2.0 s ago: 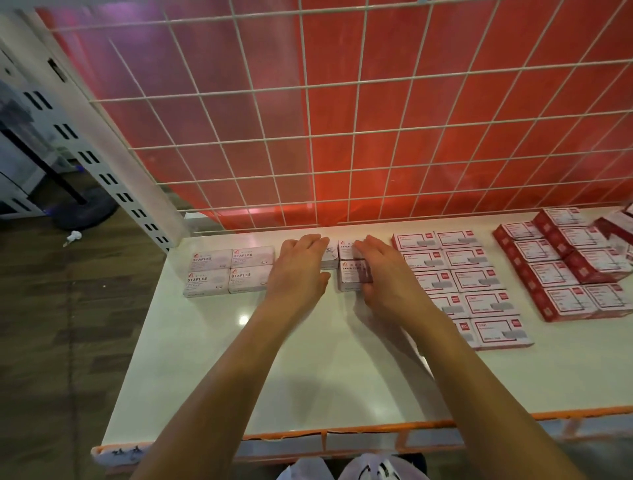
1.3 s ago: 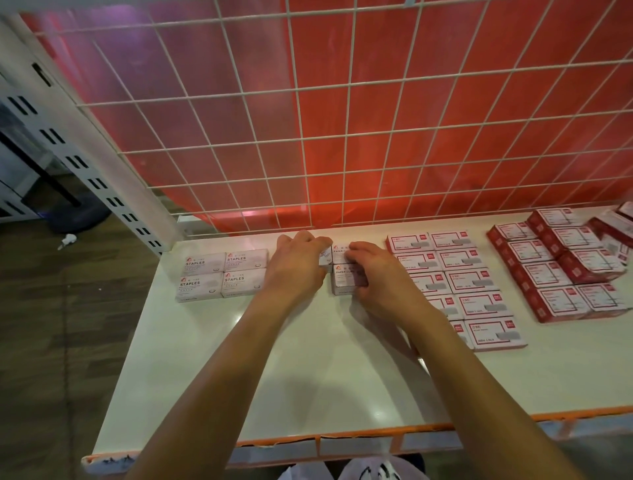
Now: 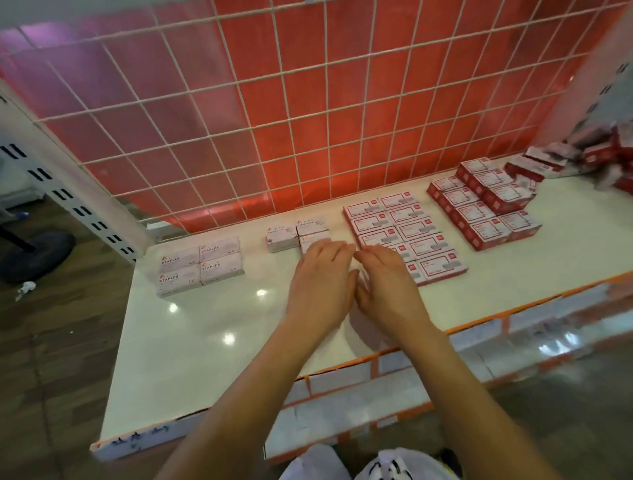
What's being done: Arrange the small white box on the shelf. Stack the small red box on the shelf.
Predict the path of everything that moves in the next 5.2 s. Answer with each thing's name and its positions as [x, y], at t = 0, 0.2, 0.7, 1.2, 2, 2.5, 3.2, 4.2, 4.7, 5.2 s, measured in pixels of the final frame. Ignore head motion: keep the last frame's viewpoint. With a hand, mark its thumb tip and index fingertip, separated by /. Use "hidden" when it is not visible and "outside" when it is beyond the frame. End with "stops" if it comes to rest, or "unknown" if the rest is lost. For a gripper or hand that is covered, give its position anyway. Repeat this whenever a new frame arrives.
flat white and red staple box: [529, 167] [529, 167] [529, 167] [529, 167] [529, 167] [534, 171] [599, 186] [474, 220] [430, 241] [433, 239]
flat white and red staple box: [525, 184] [525, 184] [525, 184] [525, 184] [526, 178] [536, 181] [595, 210] [451, 245] [413, 266] [422, 263]
left hand: [352, 265]/[352, 239] [398, 261]/[399, 238] [557, 258]/[541, 227] [613, 228]/[598, 196] [549, 198]/[531, 169] [552, 187]/[541, 177] [595, 216]/[581, 185] [453, 253]/[434, 220] [416, 272]/[403, 233] [422, 270]/[410, 230]
right hand: [358, 280]/[355, 252] [407, 276]/[401, 251] [566, 280]/[551, 259] [613, 242]/[601, 217] [559, 174]/[550, 160] [544, 176]/[544, 168] [616, 195]/[617, 173] [494, 216]/[488, 200] [453, 218]/[434, 235] [446, 245]/[431, 224]

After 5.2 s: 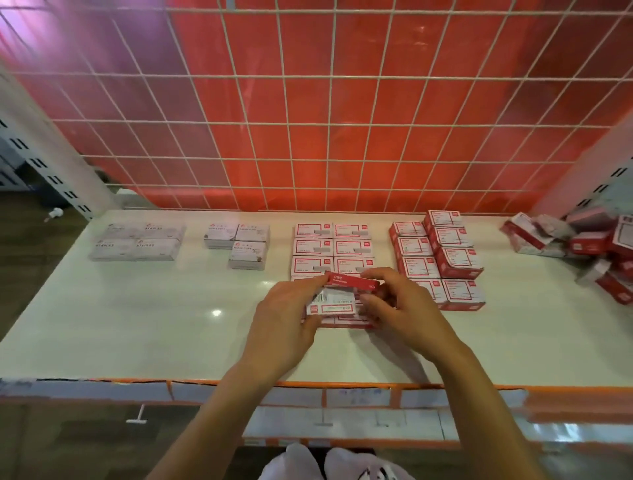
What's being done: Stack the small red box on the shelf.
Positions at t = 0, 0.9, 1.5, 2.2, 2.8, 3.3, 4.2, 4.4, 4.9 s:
flat white and red staple box: [352, 283] [341, 275] [347, 231] [351, 219] stops
flat white and red staple box: [331, 304] [323, 294] [323, 272] [317, 261] [315, 261] [310, 254] [315, 234] [309, 225] [306, 215]
left hand: [328, 311]/[329, 267] [318, 295]/[323, 259] [321, 277]/[320, 228] [313, 269]/[311, 233] [313, 270]/[309, 235] [307, 263]/[302, 229] [309, 246]/[290, 210] [309, 224]/[303, 232] [311, 229]/[302, 205]
right hand: [360, 293]/[356, 267] [346, 290]/[347, 262] [358, 248]/[358, 225] [363, 237]/[360, 221] [366, 235]/[363, 222] [355, 227]/[348, 199] [334, 234]/[327, 239] [322, 237]/[322, 233] [334, 236]/[336, 216]

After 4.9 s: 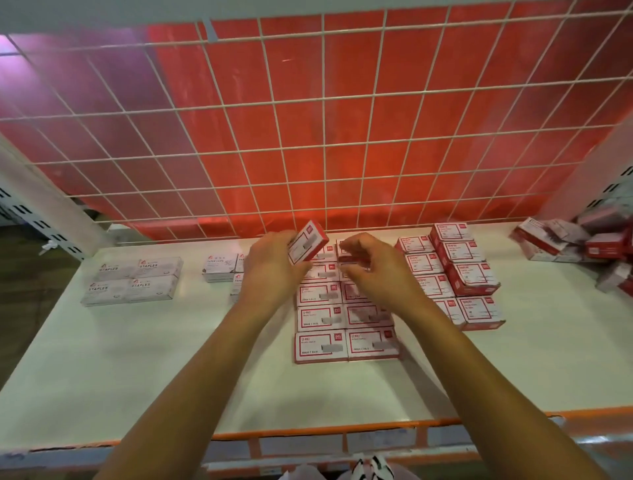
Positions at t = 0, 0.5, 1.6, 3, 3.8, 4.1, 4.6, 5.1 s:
flat white and red staple box: [308, 242] [317, 250] stops
left hand: [313, 256]/[302, 231] [308, 260]/[310, 250] [307, 258]/[307, 248] [304, 262]/[304, 250] [209, 275]/[227, 241] [221, 272]/[230, 245] [222, 271]/[230, 243] [278, 265]/[279, 234]
right hand: [339, 263]/[339, 241] [373, 253]/[365, 231] [372, 253]/[363, 235] [362, 257]/[362, 240] [252, 299]/[254, 265] [248, 294]/[252, 273] [249, 294]/[251, 271] [290, 281]/[290, 240]

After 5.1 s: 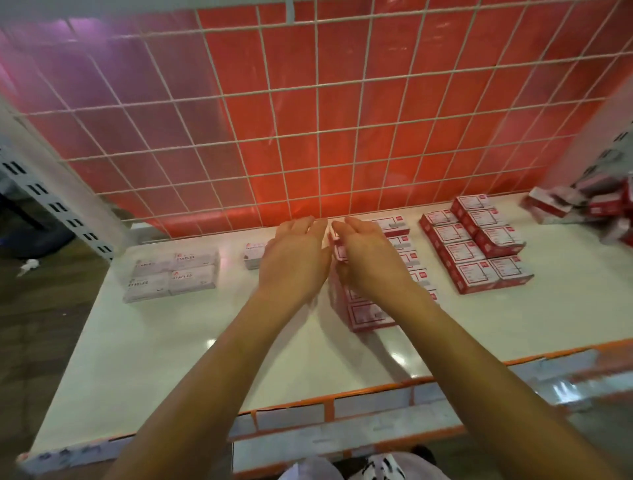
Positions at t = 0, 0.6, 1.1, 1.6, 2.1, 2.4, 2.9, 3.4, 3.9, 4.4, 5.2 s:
flat white and red staple box: hidden outside outside outside outside outside [594, 199] [512, 218] [403, 247] [358, 258] [359, 247]
flat white and red staple box: hidden outside outside outside outside outside outside [557, 215] [449, 238] [403, 253] [396, 242]
left hand: [329, 241]/[324, 213] [531, 229]/[513, 201] [628, 223]/[613, 193] outside/[626, 181] outside outside [588, 216]/[588, 179] [514, 240]/[503, 199] [400, 266]/[395, 226] [358, 267]/[353, 242] [360, 253]/[345, 228]
right hand: [339, 256]/[333, 218] [527, 233]/[529, 206] outside outside outside outside outside [583, 200]/[561, 217] [457, 259]/[451, 218] [411, 264]/[406, 233] [405, 247]/[407, 227]

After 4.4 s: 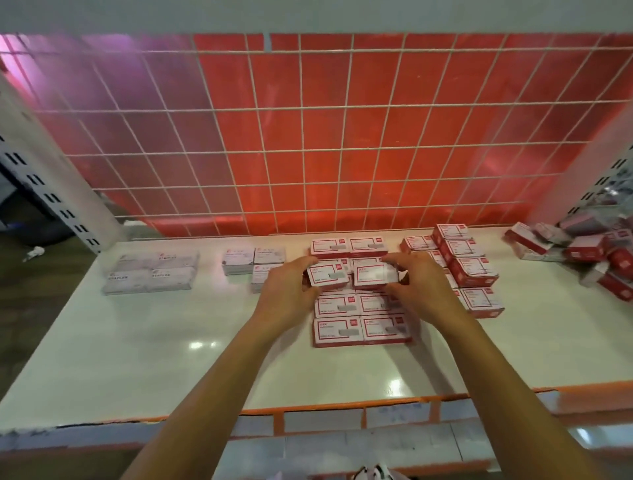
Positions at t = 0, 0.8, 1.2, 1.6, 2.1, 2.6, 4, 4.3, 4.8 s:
flat white and red staple box: [328, 273] [334, 262] [334, 261] [335, 261] [338, 260] stops
flat white and red staple box: [376, 273] [371, 263] [371, 262] [371, 261] [369, 262] [364, 261] stops
left hand: [326, 282]/[325, 257] [332, 269]/[321, 243] [332, 267]/[320, 238] [333, 266]/[320, 238] [332, 272]/[320, 230] [339, 276]/[339, 234] [337, 277]/[341, 233] [338, 277]/[342, 236] [333, 280]/[332, 233]
right hand: [382, 285]/[380, 254] [379, 268]/[383, 249] [373, 269]/[378, 245] [372, 266]/[379, 246] [369, 270]/[378, 234] [362, 277]/[353, 242] [360, 274]/[351, 236] [361, 274]/[351, 235] [378, 274]/[365, 231]

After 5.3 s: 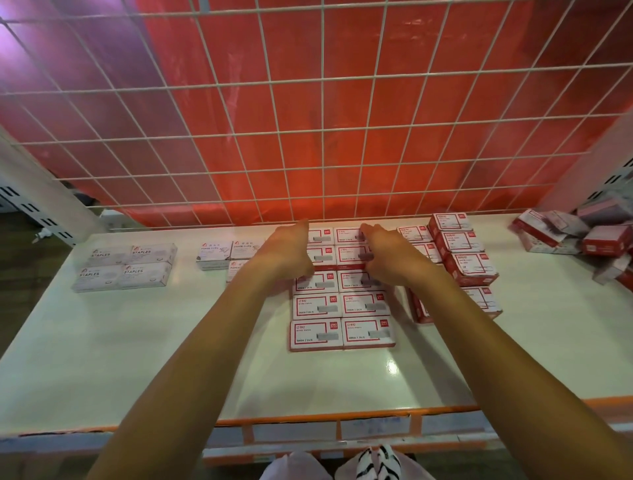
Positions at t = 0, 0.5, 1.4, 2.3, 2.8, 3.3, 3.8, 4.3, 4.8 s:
small red box: [605, 240] [605, 240] [605, 240] [617, 236] [604, 245] [590, 255] [558, 262] [513, 251] [458, 250]
small red box: hidden hidden outside outside outside outside outside outside [615, 274]
left hand: [309, 271]/[308, 229] [320, 267]/[308, 217] [489, 242]/[499, 194] [624, 253]/outside [623, 253]/outside [603, 281]/[610, 234] [582, 282]/[577, 242] [524, 275]/[515, 239] [507, 262]/[463, 228]
right hand: [366, 266]/[356, 236] [360, 271]/[365, 218] [495, 252]/[500, 206] outside outside [622, 271]/[622, 234] [594, 275]/[599, 227] [554, 281]/[560, 234] [541, 283]/[544, 234]

